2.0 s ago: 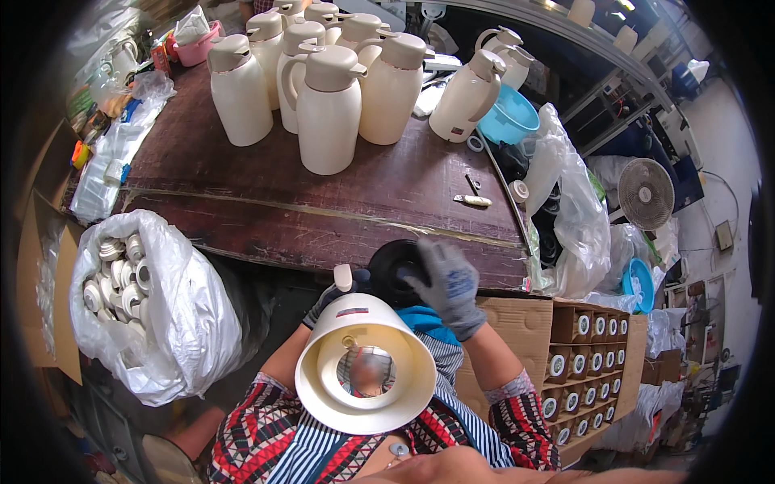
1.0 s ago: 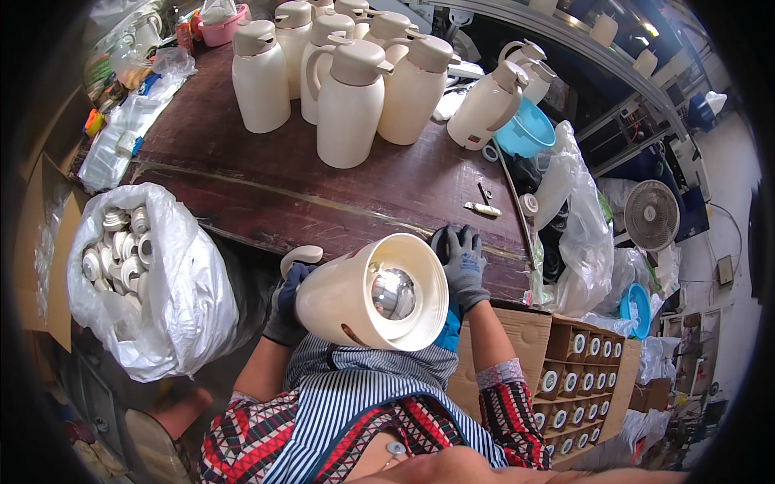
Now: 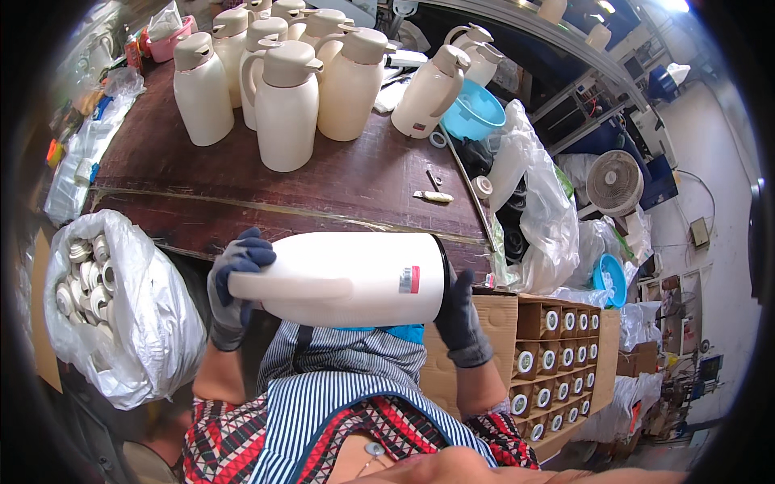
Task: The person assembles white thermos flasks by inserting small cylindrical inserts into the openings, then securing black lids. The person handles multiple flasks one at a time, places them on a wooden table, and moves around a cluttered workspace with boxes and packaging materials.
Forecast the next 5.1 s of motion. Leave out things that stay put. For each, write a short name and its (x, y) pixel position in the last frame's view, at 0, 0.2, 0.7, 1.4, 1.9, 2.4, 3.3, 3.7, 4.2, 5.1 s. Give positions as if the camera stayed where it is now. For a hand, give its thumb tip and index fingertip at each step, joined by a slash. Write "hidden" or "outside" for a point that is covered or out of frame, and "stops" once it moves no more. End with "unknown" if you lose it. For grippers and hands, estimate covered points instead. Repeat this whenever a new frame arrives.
white thermos flask: (341, 280) (342, 290) (369, 291) (374, 312) (373, 315) (363, 321) (342, 308) (312, 319) (312, 302) (306, 291)
black round lid: (443, 278) (439, 291) (458, 295) hidden hidden hidden (406, 294) (360, 309) (353, 280) (398, 276)
small metal key tool: (434, 180) (434, 180) (434, 180) (434, 180) (434, 180) (434, 180) (434, 180) (434, 180) (443, 170) (406, 277)
left hand: (254, 267)/(257, 260) (257, 242)/(264, 245) (293, 299)/(287, 286) (314, 318)/(309, 311) (311, 321)/(306, 313) (290, 284)/(289, 278) (268, 296)/(271, 294) (248, 300)/(258, 300) (258, 290)/(273, 295) (221, 263)/(215, 256)
right hand: (461, 280)/(431, 249) (451, 324)/(457, 249) (449, 303)/(438, 259) (467, 297)/(444, 270) (449, 303)/(428, 274) (440, 324)/(426, 285) (415, 265)/(403, 249) (458, 193)/(457, 186) (442, 177)/(444, 177) (408, 277)/(398, 265)

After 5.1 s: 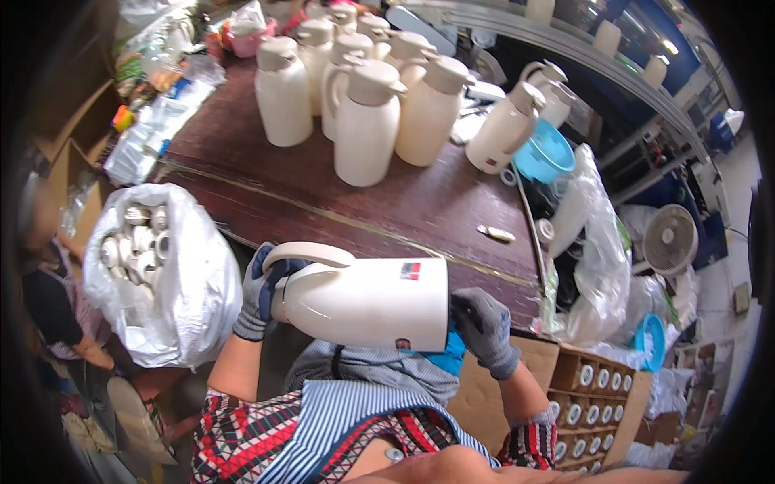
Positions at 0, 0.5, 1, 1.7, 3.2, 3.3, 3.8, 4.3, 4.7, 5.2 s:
white thermos flask: (360, 302) (217, 155) (211, 133) stops
white thermos flask: (366, 126) (366, 126) (361, 124) (324, 211) (392, 330) (378, 330) (356, 333) (372, 334) (375, 338) (372, 348)
small metal key tool: (459, 307) (491, 263) (502, 244) (512, 224) stops
silver glass flask liner: hidden hidden hidden (552, 412) (519, 349) (508, 353) (469, 359) (456, 349) (461, 339) (469, 323)
left hand: (282, 259)/(277, 251) (219, 124)/(233, 108) (376, 70)/(380, 57) (261, 185)/(264, 162) (345, 290)/(350, 267) (326, 295)/(329, 272) (310, 283)/(317, 263) (333, 289)/(334, 272) (337, 289)/(338, 274) (335, 302)/(342, 282)
right hand: (460, 308)/(453, 295) (491, 268)/(492, 261) (510, 232)/(510, 226) (537, 414)/(561, 397) (527, 385)/(526, 360) (518, 387)/(518, 366) (491, 382)/(498, 353) (444, 362)/(455, 337) (428, 371)/(435, 335) (419, 369)/(413, 356)

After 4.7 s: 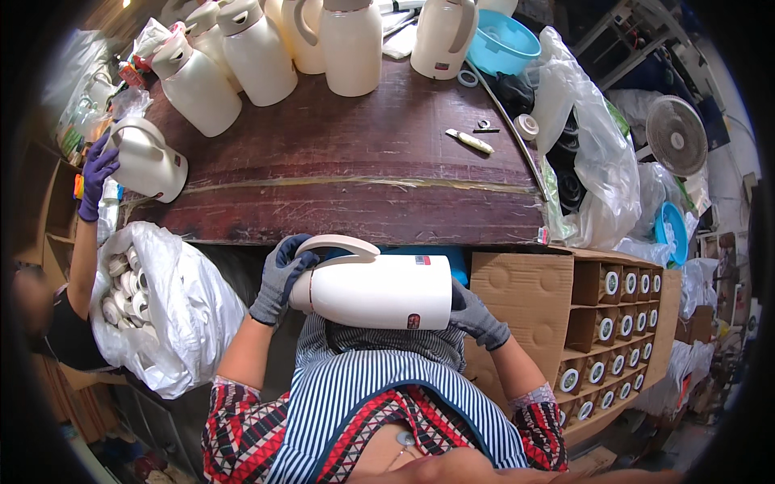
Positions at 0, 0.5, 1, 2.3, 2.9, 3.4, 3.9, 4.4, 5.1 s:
white thermos flask: (373, 290) (372, 303) (381, 238) (265, 275) (335, 340) (376, 334) (398, 337) (405, 336) (381, 283)
black round lid: hidden hidden hidden hidden (384, 217) (376, 232) (382, 230) (394, 234) (442, 284)
silver glass flask liner: (450, 274) (442, 258) (429, 232) (251, 273) (340, 354) (378, 335) (408, 353) (422, 348) hidden
left hand: (311, 256)/(309, 240) (311, 271)/(313, 248) (313, 219)/(318, 205) (350, 251)/(347, 232) (339, 292)/(342, 269) (333, 283)/(344, 267) (362, 253)/(372, 244) (362, 258)/(374, 247) (302, 253)/(314, 243)
right hand: (431, 316)/(432, 271) (424, 314)/(416, 299) (433, 241)/(459, 228) (560, 178)/(567, 178) (411, 256)/(393, 251) (383, 264)/(370, 235) (387, 242)/(374, 214) (412, 229)/(412, 205) (440, 374)/(458, 290)

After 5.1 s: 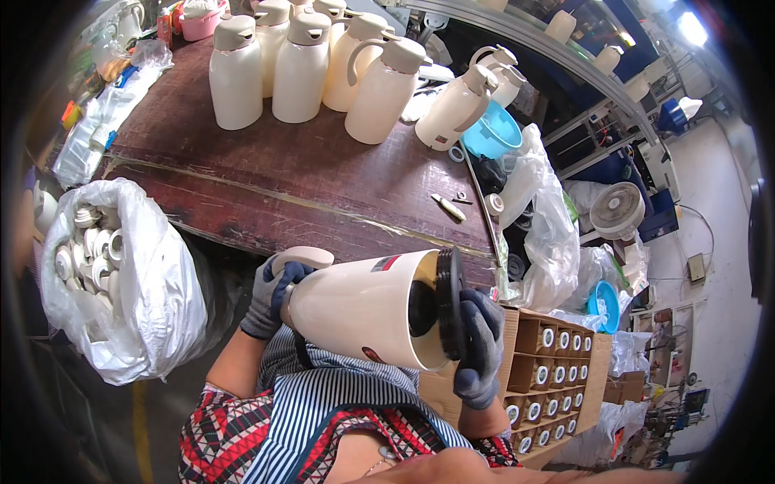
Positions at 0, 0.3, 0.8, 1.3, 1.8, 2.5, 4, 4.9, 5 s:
white thermos flask: (363, 310) (361, 299) (357, 316) (363, 318) (371, 309) (366, 315) (389, 297) (359, 317) (354, 318)
black round lid: (449, 302) (448, 299) (440, 319) (451, 319) (467, 311) (463, 310) (459, 309) (426, 321) (420, 324)
left hand: (297, 267)/(305, 262) (288, 262)/(289, 262) (289, 268)/(289, 265) (302, 264)/(301, 271) (307, 248)/(307, 257) (318, 258)/(327, 251) (326, 297)/(326, 281) (298, 290)/(293, 286) (295, 284)/(293, 280)
right hand: (443, 373)/(459, 309) (445, 345)/(456, 262) (424, 375)/(442, 276) (438, 387)/(456, 301) (454, 385)/(471, 300) (448, 383)/(468, 295) (453, 302)/(446, 276) (436, 331)/(431, 312) (433, 336)/(441, 296)

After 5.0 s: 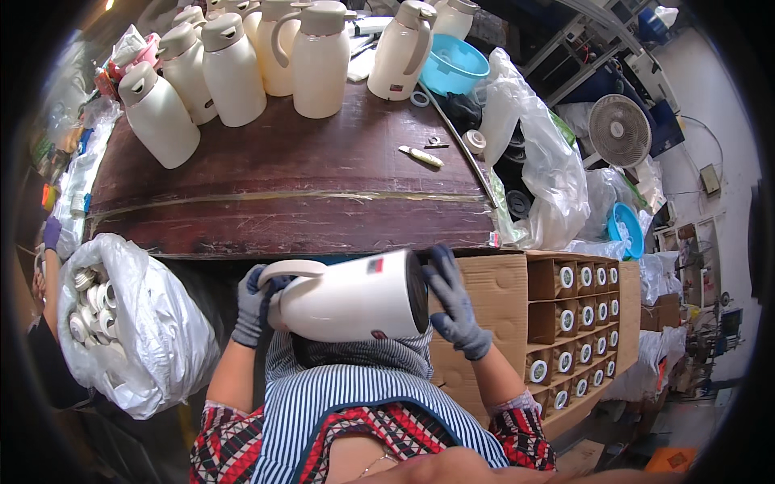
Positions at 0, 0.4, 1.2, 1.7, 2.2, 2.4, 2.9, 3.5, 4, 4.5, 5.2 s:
white thermos flask: (345, 299) (346, 293) (356, 304) (328, 301) (314, 293) (320, 289) (319, 305) (319, 300) (130, 199) (104, 183) (104, 183)
white thermos flask: (318, 62) (318, 62) (318, 62) (318, 62) (318, 62) (318, 62) (318, 62) (318, 62) (318, 62) (318, 62) (297, 88)
black round lid: (417, 292) (423, 288) (417, 292) (362, 294) (339, 282) (350, 272) (368, 290) (390, 288) hidden hidden hidden
small metal key tool: (435, 143) (435, 143) (435, 143) (435, 143) (440, 146) (429, 162) (354, 268) (392, 282) (440, 230) (465, 200) (465, 200)
left hand: (277, 278)/(276, 275) (280, 281)/(280, 280) (297, 285)/(298, 282) (285, 273)/(294, 268) (272, 279)/(279, 274) (272, 276)/(282, 274) (283, 278)/(292, 269) (238, 276)/(244, 274) (124, 170)/(127, 149) (213, 44)/(203, 26) (280, 30)/(291, 15)
right hand: (424, 305)/(426, 258) (434, 281)/(430, 262) (413, 299)/(405, 248) (433, 182)/(433, 170) (446, 152)/(445, 141) (444, 153)/(446, 146) (393, 276)/(368, 270) (405, 296)/(397, 276) (468, 209)/(469, 204) (470, 240)/(480, 214) (520, 308)/(536, 293)

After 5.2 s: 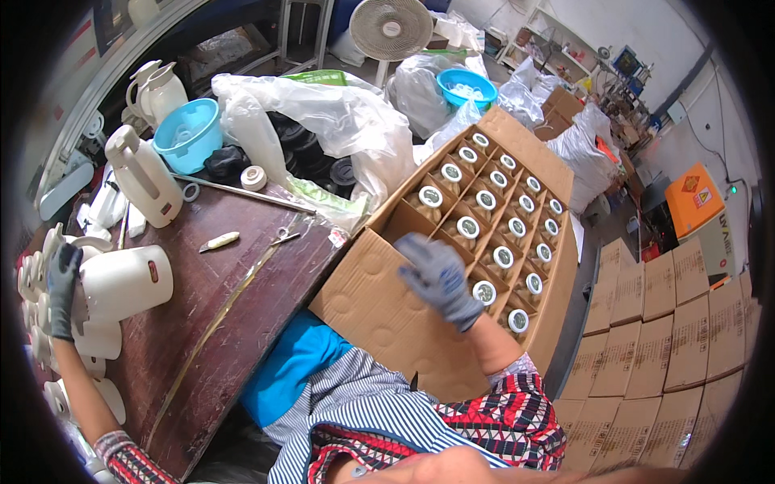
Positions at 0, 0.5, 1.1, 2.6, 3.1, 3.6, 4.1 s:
white thermos flask: (119, 284) (143, 313) (284, 381) (283, 382) (289, 403) (292, 398) (313, 392)
silver glass flask liner: (483, 293) (484, 295) (489, 290) (333, 283) (351, 317) (339, 345) hidden
left hand: (73, 257)/(68, 239) (85, 331)/(77, 312) (222, 393)/(196, 373) (262, 357)/(209, 343) (235, 426)/(223, 415) (237, 415)/(223, 399) (254, 413)/(243, 402)
right hand: (406, 274)/(406, 251) (480, 309)/(486, 271) (489, 292)/(497, 255) (361, 313)/(376, 288) (398, 304)/(379, 271) (360, 352)/(333, 310) (353, 370)/(331, 348)

